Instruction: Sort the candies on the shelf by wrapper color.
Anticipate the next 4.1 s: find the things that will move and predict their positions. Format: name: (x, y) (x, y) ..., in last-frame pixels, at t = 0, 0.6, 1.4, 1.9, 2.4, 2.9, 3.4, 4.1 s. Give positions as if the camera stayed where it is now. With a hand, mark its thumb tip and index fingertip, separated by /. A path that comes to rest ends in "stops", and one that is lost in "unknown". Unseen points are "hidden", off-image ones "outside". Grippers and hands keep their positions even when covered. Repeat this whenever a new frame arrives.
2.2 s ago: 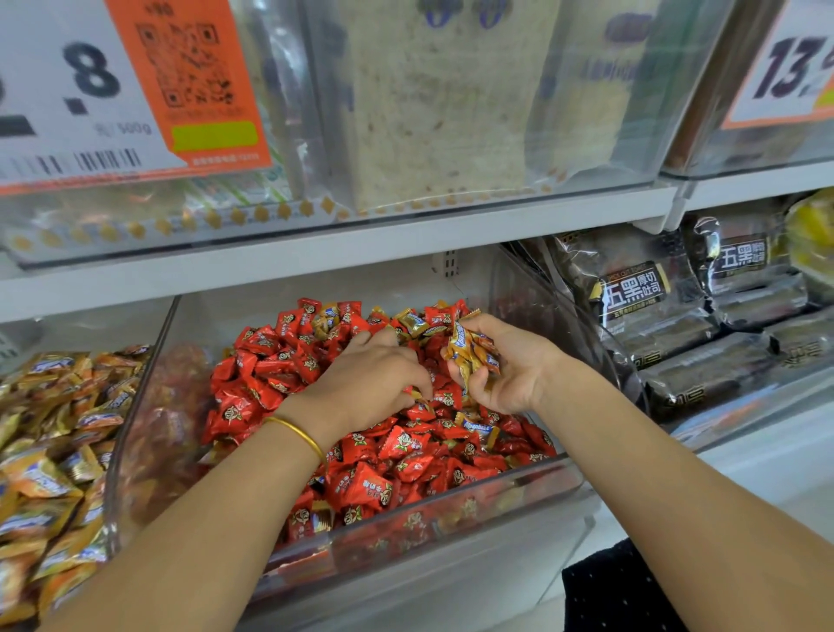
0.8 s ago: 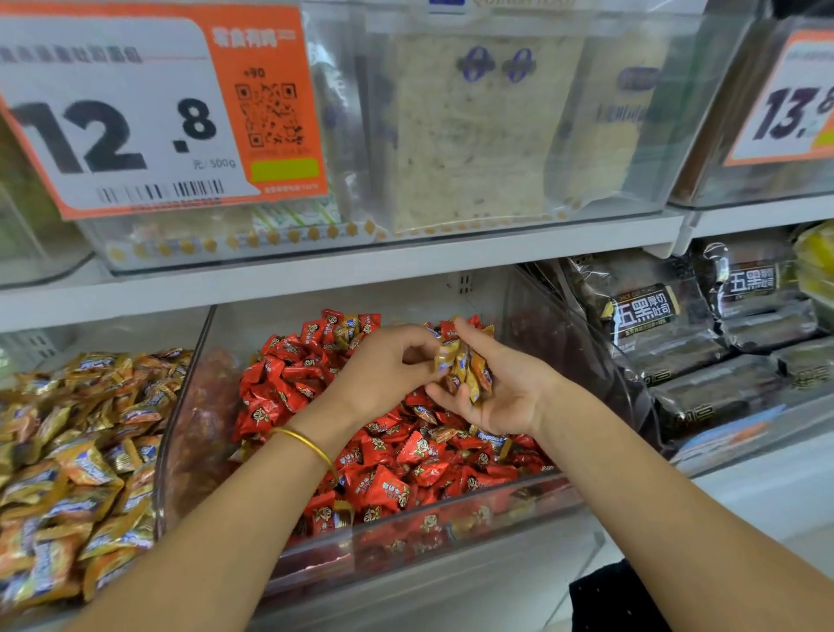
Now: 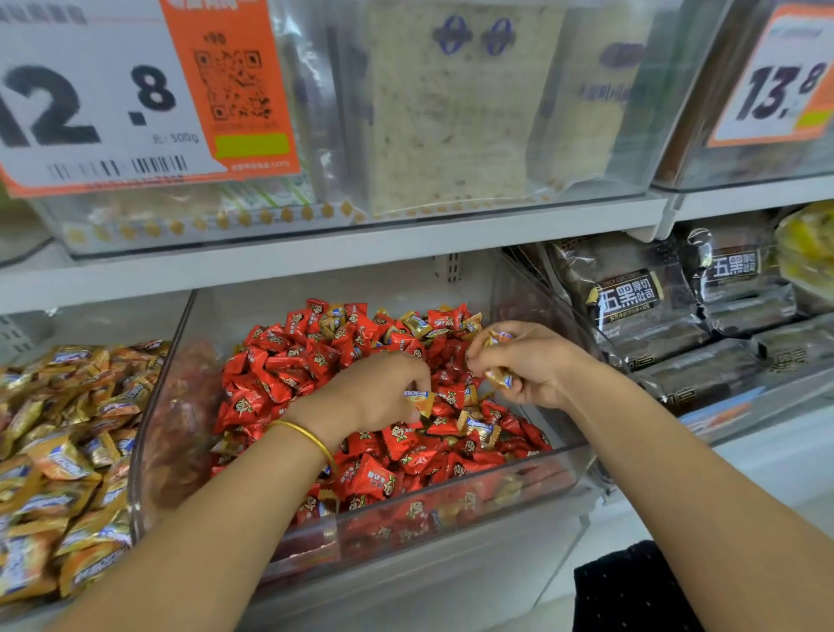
bunch of gold-wrapped candies: (496, 362) (478, 402) (397, 356) (41, 402) hidden hidden hidden hidden
bunch of gold-wrapped candies: (418, 401) (410, 370) (310, 366) hidden hidden hidden hidden hidden
left hand: (421, 411)/(429, 388) (414, 360)/(421, 334) (302, 366)/(309, 332) outside (185, 359)/(225, 315) (434, 363)/(440, 329) (409, 383)/(394, 397) (396, 358)/(421, 334)
right hand: (470, 373)/(474, 355) (479, 436)/(464, 392) (378, 364)/(382, 353) outside/(3, 369) (355, 343)/(327, 324) (461, 334)/(459, 340) (441, 348)/(411, 322) (440, 359)/(438, 348)

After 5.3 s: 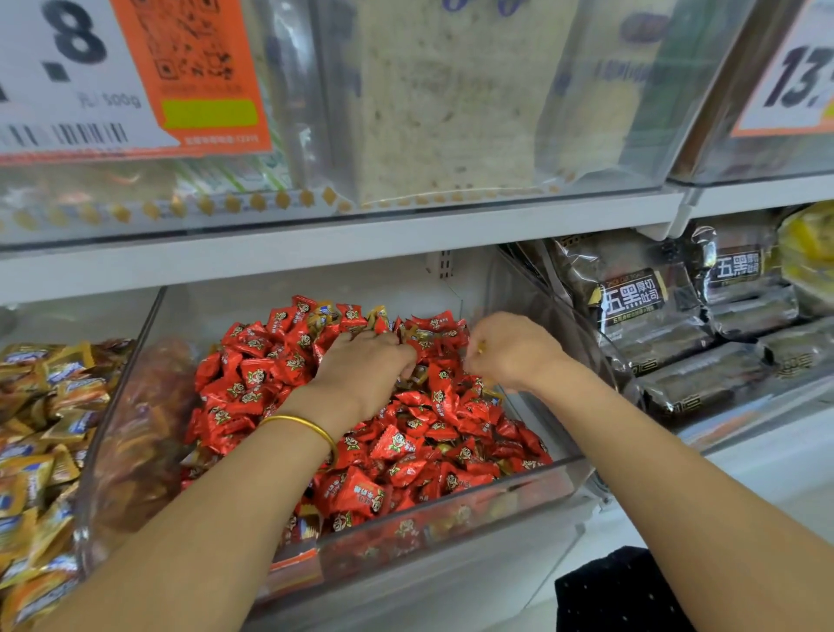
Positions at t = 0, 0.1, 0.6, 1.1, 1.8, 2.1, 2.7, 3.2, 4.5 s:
bunch of gold-wrapped candies: hidden hidden (392, 311) (350, 305) (351, 304) (354, 305) (351, 305) (353, 305) hidden
bunch of gold-wrapped candies: (480, 348) (478, 352) (472, 374) (442, 352) (441, 364) (455, 347) (422, 358) (411, 348) outside
left hand: (390, 371)/(414, 364) (391, 371)/(412, 364) (393, 302)/(394, 302) (344, 295)/(351, 284) (362, 287)/(365, 284) (362, 288)/(367, 283) (359, 288)/(362, 282) (358, 291)/(363, 285) outside
right hand: (469, 357)/(472, 364) (500, 370)/(486, 364) (467, 347)/(475, 355) (399, 335)/(426, 341) (400, 366)/(406, 350) (423, 330)/(417, 323) (407, 349)/(412, 331) (396, 368)/(399, 337) outside

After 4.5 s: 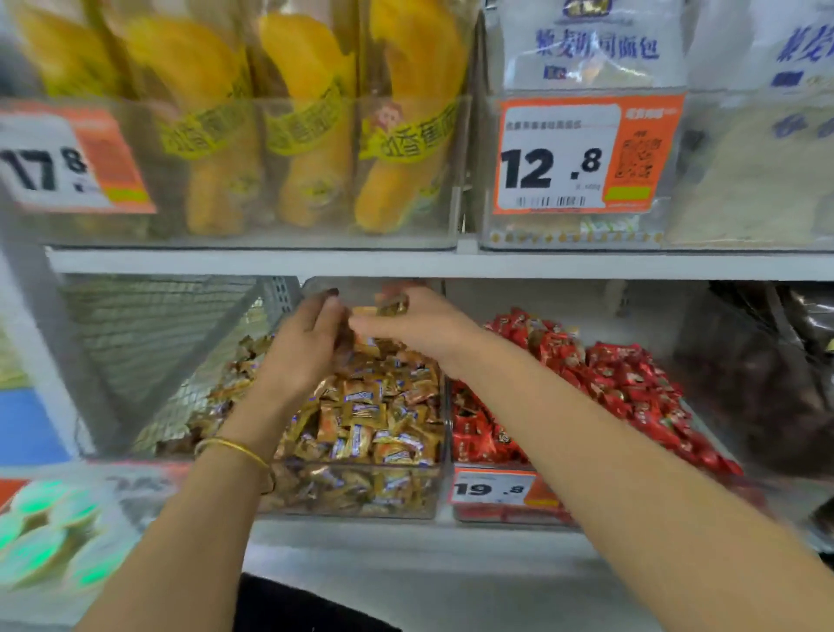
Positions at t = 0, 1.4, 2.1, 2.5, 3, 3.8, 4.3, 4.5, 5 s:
bunch of gold-wrapped candies: hidden hidden (690, 343) (692, 339) (705, 352) (664, 365) (642, 372) (631, 357) (604, 323)
bunch of gold-wrapped candies: hidden hidden hidden hidden (619, 364) (574, 336) (565, 333) (559, 328) (550, 323)
left hand: (341, 297)/(353, 304) (609, 417)/(611, 408) (641, 424)/(616, 402) (637, 396)/(636, 394) (632, 345)/(645, 341) (567, 311)/(587, 320) (561, 311)/(582, 312) (553, 308)/(575, 307) (547, 301)/(564, 300)
right hand: (344, 315)/(365, 300) (664, 433)/(663, 415) (701, 347)/(686, 318) (696, 345)/(675, 324) (680, 362)/(665, 359) (613, 375)/(607, 375) (625, 352)/(619, 349) (575, 365)/(584, 371) (583, 329)/(589, 329)

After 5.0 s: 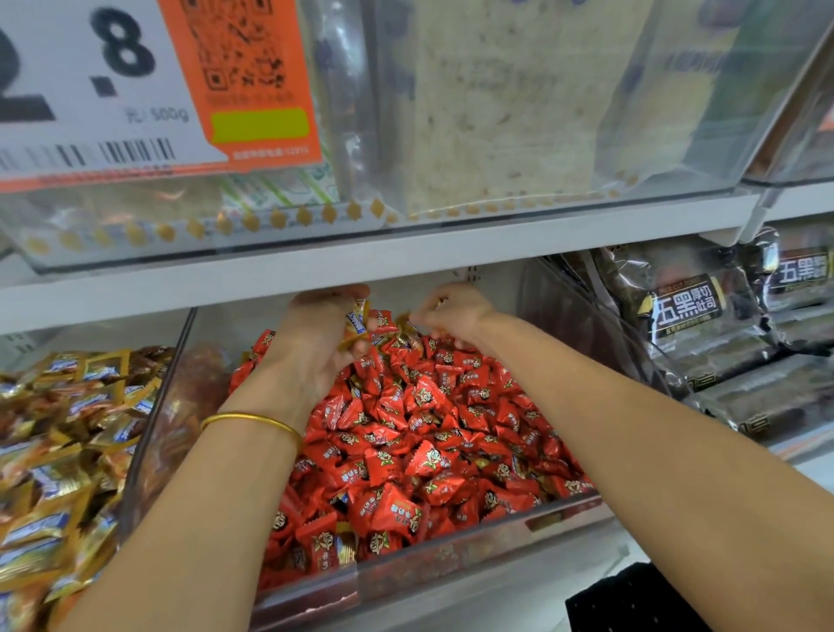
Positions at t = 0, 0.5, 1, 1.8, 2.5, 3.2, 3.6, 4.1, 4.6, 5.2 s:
bunch of gold-wrapped candies: (437, 304) (407, 330) (401, 331) (460, 308) (201, 375) hidden hidden hidden hidden hidden
bunch of gold-wrapped candies: (356, 323) (346, 317) (345, 320) (373, 340) (122, 386) hidden hidden hidden hidden hidden
left hand: (349, 294)/(368, 291) (340, 290)/(356, 281) (341, 291)/(357, 285) (384, 308)/(402, 308) (121, 393)/(129, 384) outside (461, 423)/(491, 411) (479, 449)/(487, 395) (479, 447)/(483, 383) (488, 449)/(500, 426)
right hand: (413, 315)/(422, 312) (389, 344)/(395, 325) (385, 350)/(385, 325) (455, 290)/(436, 304) (120, 372)/(153, 355) (171, 368)/(140, 354) (521, 356)/(497, 355) (548, 429)/(525, 438) (563, 372)/(510, 353) (538, 425)/(514, 411)

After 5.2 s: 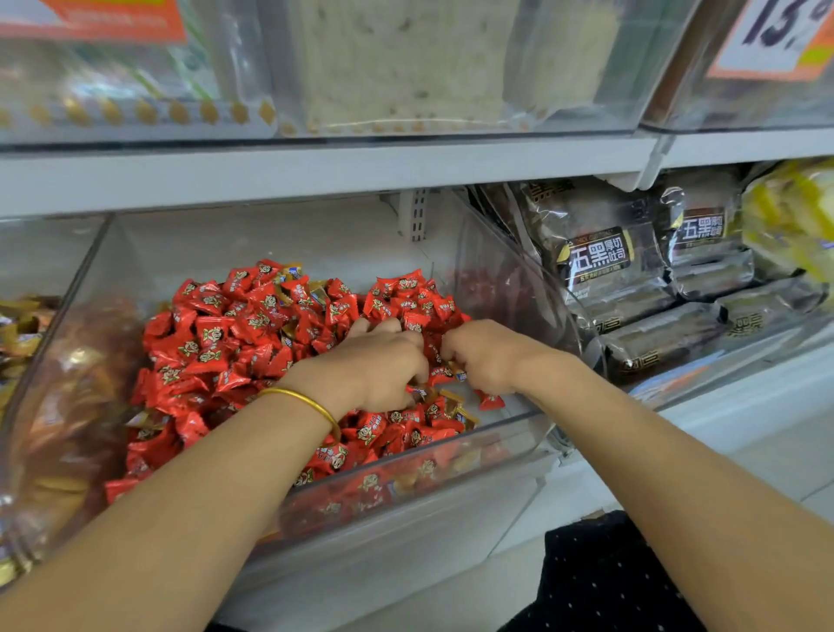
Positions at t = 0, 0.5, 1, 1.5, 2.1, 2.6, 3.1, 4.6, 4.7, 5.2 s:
bunch of gold-wrapped candies: hidden (418, 335) (417, 369) (422, 379) (427, 390) (419, 333) (410, 327) (394, 387) stops
bunch of gold-wrapped candies: hidden (455, 343) (453, 359) (451, 376) (479, 302) (510, 334) (468, 407) (456, 413) (451, 416) (447, 419)
left hand: (421, 396)/(434, 375) (417, 348)/(405, 349) (427, 378)/(429, 374) (401, 366)/(418, 395) (428, 403)/(448, 384) (447, 332)/(442, 325) (418, 301)/(419, 316) (397, 416)/(417, 399) (399, 415)/(417, 391) (388, 389)/(420, 359)
right hand: (468, 373)/(448, 362) (449, 356)/(454, 350) (472, 420)/(432, 393) (446, 396)/(443, 365) (473, 293)/(465, 286) (463, 315)/(451, 303) (461, 450)/(449, 432) (461, 461)/(442, 437) (454, 446)/(435, 430) (458, 438)/(429, 413)

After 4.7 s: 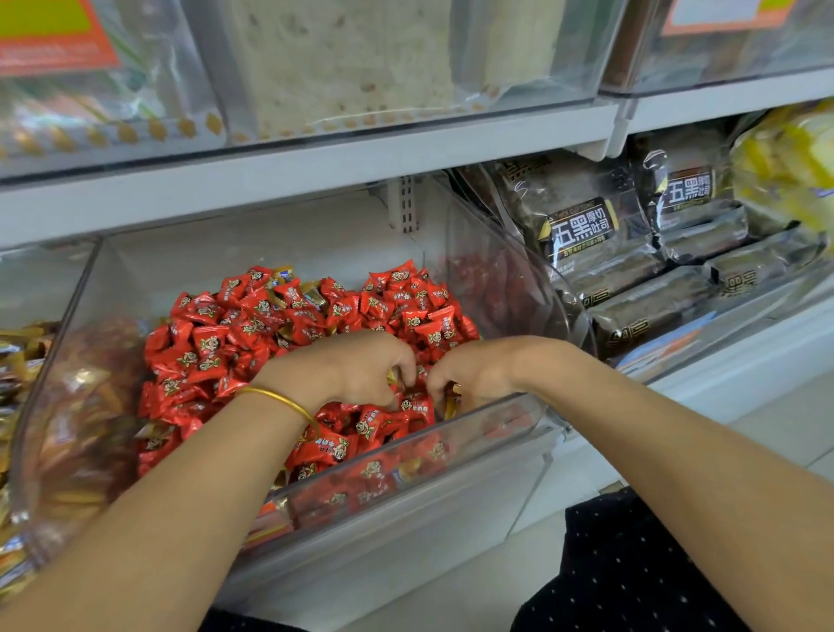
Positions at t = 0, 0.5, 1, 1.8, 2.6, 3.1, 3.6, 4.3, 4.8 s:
bunch of gold-wrapped candies: (394, 379) (395, 374) (387, 352) (372, 310) (332, 312) (343, 306) hidden hidden hidden
bunch of gold-wrapped candies: (451, 401) (447, 405) (449, 385) (437, 341) (410, 410) (410, 414) (451, 330) (455, 340) (468, 376)
left hand: (400, 405)/(416, 380) (387, 381)/(417, 349) (404, 381)/(405, 376) (383, 293)/(385, 292) (357, 278)/(360, 284) (367, 290)/(366, 292) (363, 351)/(377, 355) (394, 384)/(388, 351) (372, 391)/(403, 356)
right hand: (456, 431)/(436, 417) (459, 423)/(430, 401) (450, 405)/(419, 382) (427, 354)/(409, 340) (403, 474)/(404, 456) (400, 472)/(399, 460) (419, 295)/(430, 314) (418, 337)/(399, 332) (434, 366)/(433, 367)

